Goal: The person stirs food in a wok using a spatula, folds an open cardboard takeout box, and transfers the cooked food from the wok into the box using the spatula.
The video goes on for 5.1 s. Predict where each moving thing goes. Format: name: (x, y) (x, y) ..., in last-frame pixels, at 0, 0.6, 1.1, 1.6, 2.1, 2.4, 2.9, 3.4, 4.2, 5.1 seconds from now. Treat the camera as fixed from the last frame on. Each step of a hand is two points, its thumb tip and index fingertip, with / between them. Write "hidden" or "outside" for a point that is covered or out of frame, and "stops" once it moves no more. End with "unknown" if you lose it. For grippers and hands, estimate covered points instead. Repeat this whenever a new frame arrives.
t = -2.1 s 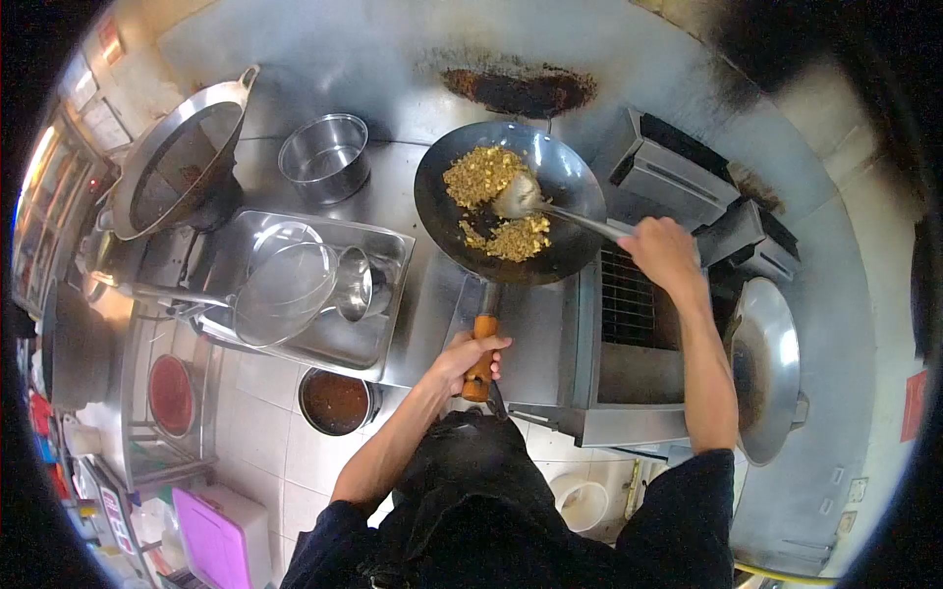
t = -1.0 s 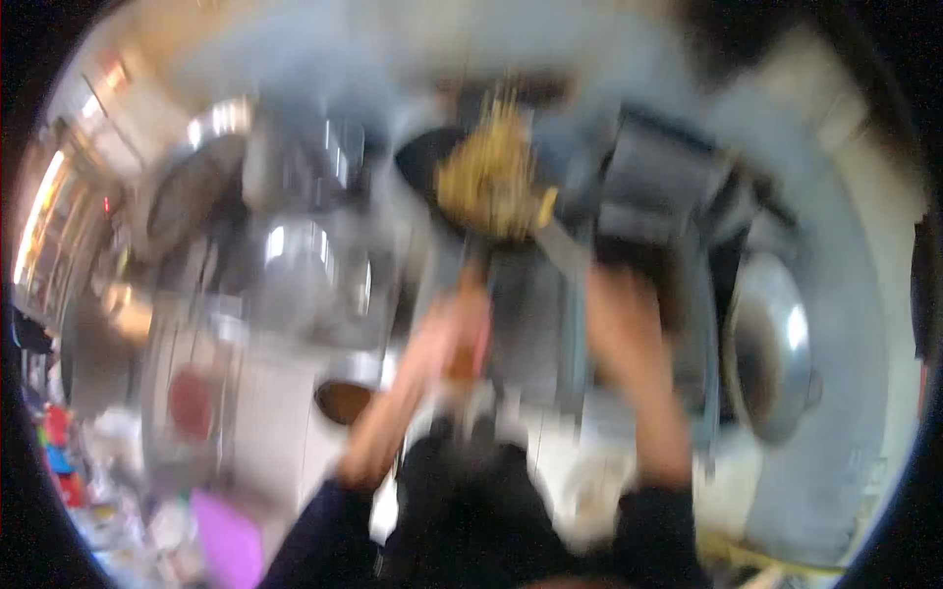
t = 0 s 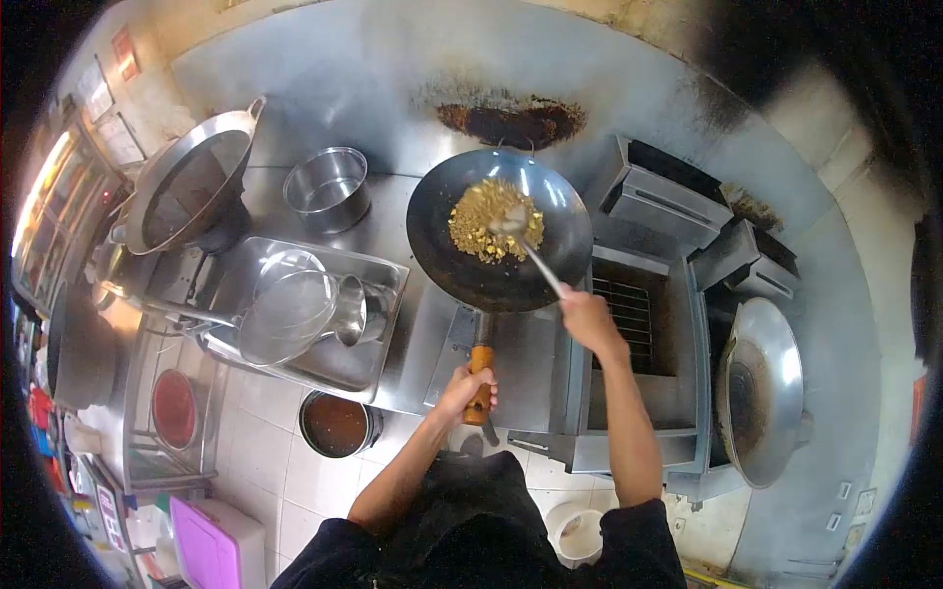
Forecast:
long metal spatula: (538, 262) (544, 266) (550, 246) (539, 265) (585, 242) (576, 188) (528, 169) (579, 267) (526, 272) (553, 187)
right hand: (562, 297)/(568, 291) (586, 299)/(588, 300) (598, 276)/(599, 278) (579, 298)/(584, 294) (634, 258)/(644, 251) (633, 197)/(641, 190) (602, 147)/(597, 132) (656, 245)/(662, 253) (580, 298)/(589, 308) (612, 194)/(628, 186)

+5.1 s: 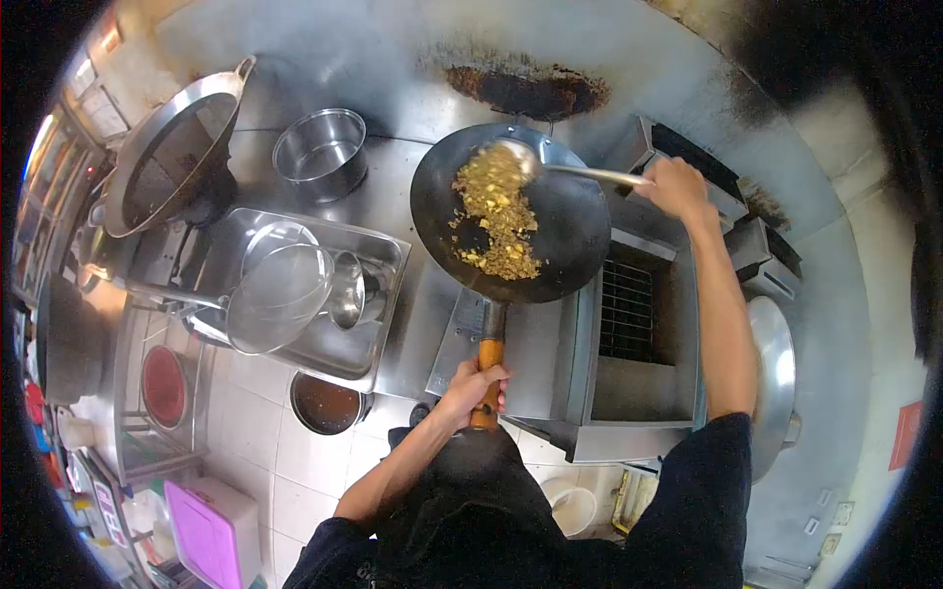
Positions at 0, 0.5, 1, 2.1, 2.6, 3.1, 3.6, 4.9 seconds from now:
black wok with wooden handle: (510, 216) (505, 218) (503, 220) (554, 223) (539, 247) (523, 243) (528, 228) (524, 237)
long metal spatula: (582, 172) (621, 255) (547, 265) (619, 317) (628, 351) (583, 322) (570, 290) (608, 328)
left hand: (509, 371)/(503, 371) (509, 371)/(500, 369) (510, 367)/(503, 366) (519, 408)/(522, 409) (520, 389)/(515, 393) (510, 389)/(506, 389) (524, 368)/(517, 368) (519, 380)/(514, 377)
right hand: (647, 188)/(662, 181) (685, 250)/(701, 259) (604, 301)/(612, 316) (678, 389)/(672, 355) (662, 406)/(664, 393) (620, 384)/(622, 353) (597, 350)/(600, 335) (651, 388)/(651, 377)

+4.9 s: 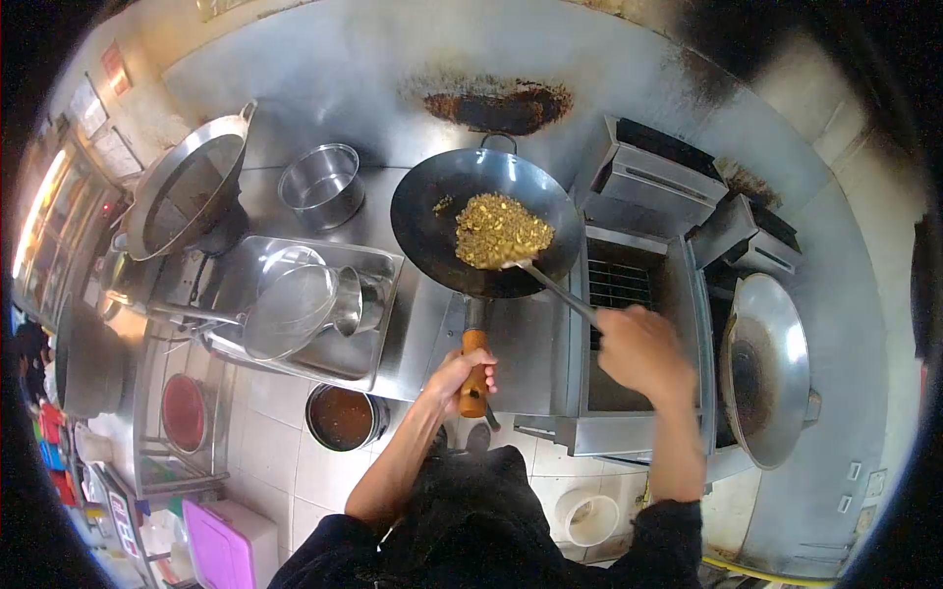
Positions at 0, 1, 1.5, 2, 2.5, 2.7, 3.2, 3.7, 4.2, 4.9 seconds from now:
black wok with wooden handle: (485, 227) (486, 225) (511, 212) (494, 237) (473, 266) (490, 220) (483, 216) (478, 221) stops
long metal spatula: (560, 292) (533, 279) (554, 258) (534, 296) (509, 323) (535, 287) (530, 271) (579, 251) (569, 196) (549, 249)
left hand: (493, 357)/(490, 357) (499, 360)/(488, 357) (490, 394)/(490, 404) (518, 332)/(512, 328) (477, 398)/(476, 394) (489, 367)/(484, 363) (495, 355)/(489, 358) (492, 360)/(486, 362) (495, 359)/(487, 359) (480, 355)/(473, 355)
right hand: (611, 345)/(613, 337) (589, 332)/(584, 312) (582, 359)/(573, 351) (570, 356)/(573, 348) (539, 380)/(541, 355) (575, 361)/(578, 329) (573, 332)/(573, 306) (621, 306)/(618, 292) (622, 208)/(616, 215) (639, 288)/(614, 262)

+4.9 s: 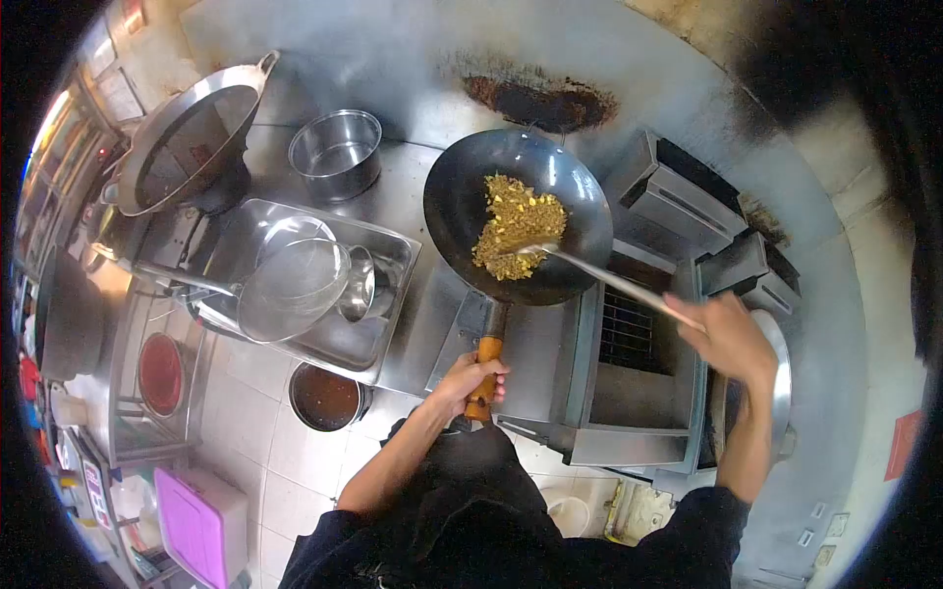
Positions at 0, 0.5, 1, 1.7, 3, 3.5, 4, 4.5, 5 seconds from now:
black wok with wooden handle: (517, 221) (518, 222) (515, 229) (526, 239) (513, 220) (515, 220) (507, 225) (515, 226) (523, 229)
long metal spatula: (607, 277) (564, 252) (585, 327) (608, 379) (526, 287) (534, 251) (612, 275) (583, 243) (577, 275)
left hand: (508, 367)/(499, 365) (516, 367)/(505, 368) (511, 375)/(502, 376) (512, 438)/(530, 409) (507, 371)/(502, 372) (507, 365)/(498, 365) (501, 369)/(497, 369) (513, 378)/(506, 370) (492, 393)/(498, 387)
right hand: (688, 331)/(669, 302) (593, 315)/(593, 295) (632, 402)/(633, 371) (646, 393)/(652, 385) (580, 348)/(580, 328) (573, 309)/(583, 299) (684, 291)/(690, 288) (629, 283)/(631, 273) (630, 308)/(624, 293)

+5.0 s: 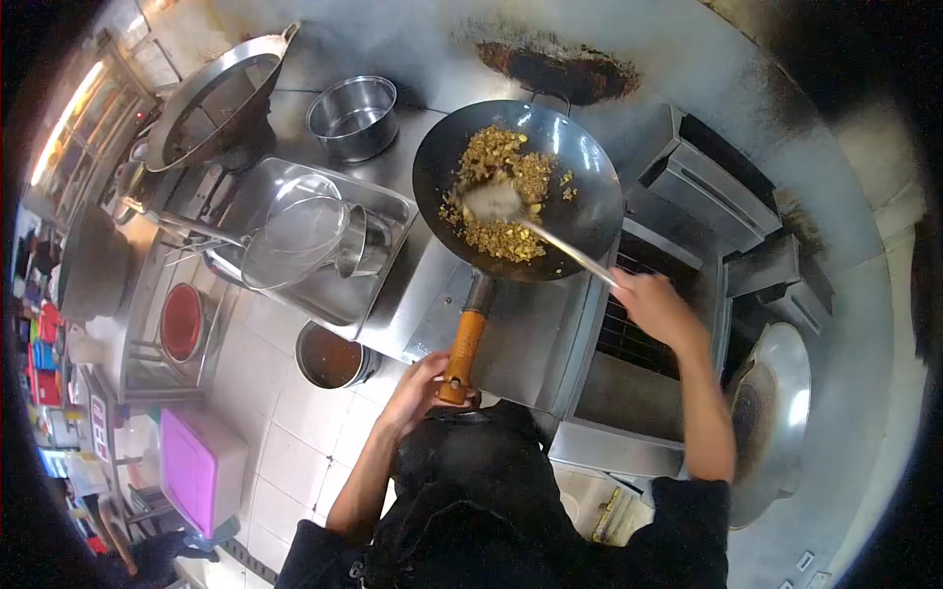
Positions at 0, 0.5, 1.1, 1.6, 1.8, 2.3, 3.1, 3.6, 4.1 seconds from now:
long metal spatula: (560, 244) (640, 246) (612, 179) (607, 236) (570, 210) (531, 230) (523, 234) (575, 266) (538, 289)
left hand: (444, 360)/(461, 357) (474, 352)/(476, 356) (450, 367)/(463, 362) (390, 379)/(399, 380) (395, 380)/(399, 377) (415, 376)/(423, 378) (418, 375)/(419, 375) (422, 379)/(417, 366) (467, 397)/(487, 391)
right hand: (618, 289)/(615, 272) (717, 268)/(713, 254) (676, 200)/(686, 193) (694, 233)/(711, 243) (633, 246)/(634, 258) (583, 280)/(589, 283) (553, 286)/(562, 295) (624, 331)/(634, 318) (561, 341)/(577, 310)

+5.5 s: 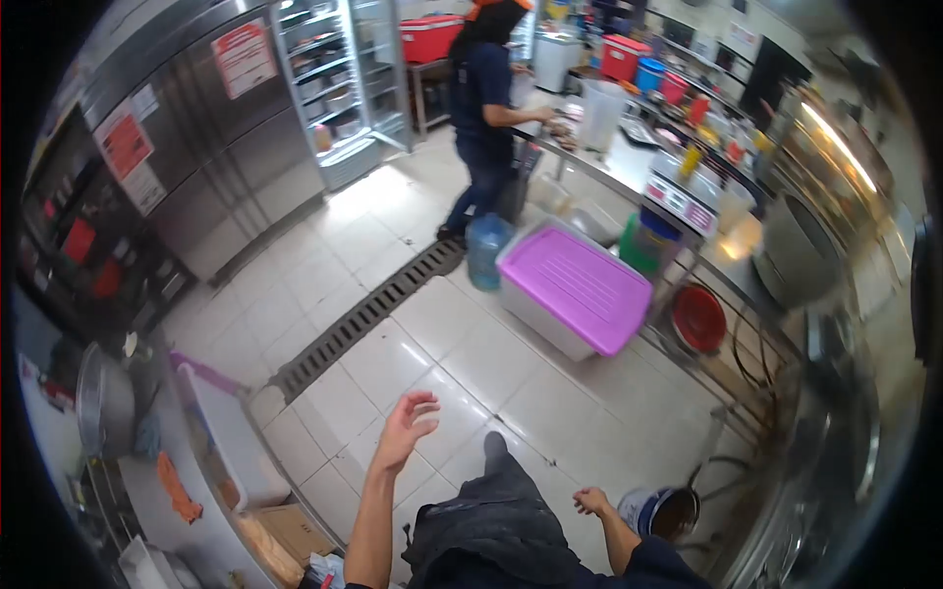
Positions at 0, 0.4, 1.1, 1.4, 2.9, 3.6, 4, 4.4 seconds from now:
left hand: (436, 420)/(430, 398) (245, 205)/(291, 196) (287, 72)/(309, 64) (322, 46)/(337, 43) (481, 95)/(478, 96) (609, 86)/(605, 88) (628, 108)/(627, 110) (678, 109)/(677, 111)
right hand: (574, 496)/(573, 499) (527, 338)/(528, 344) (418, 215)/(425, 221) (404, 145)/(406, 149) (539, 81)/(537, 84) (614, 102)/(614, 103) (655, 114)/(655, 115) (707, 103)/(707, 105)

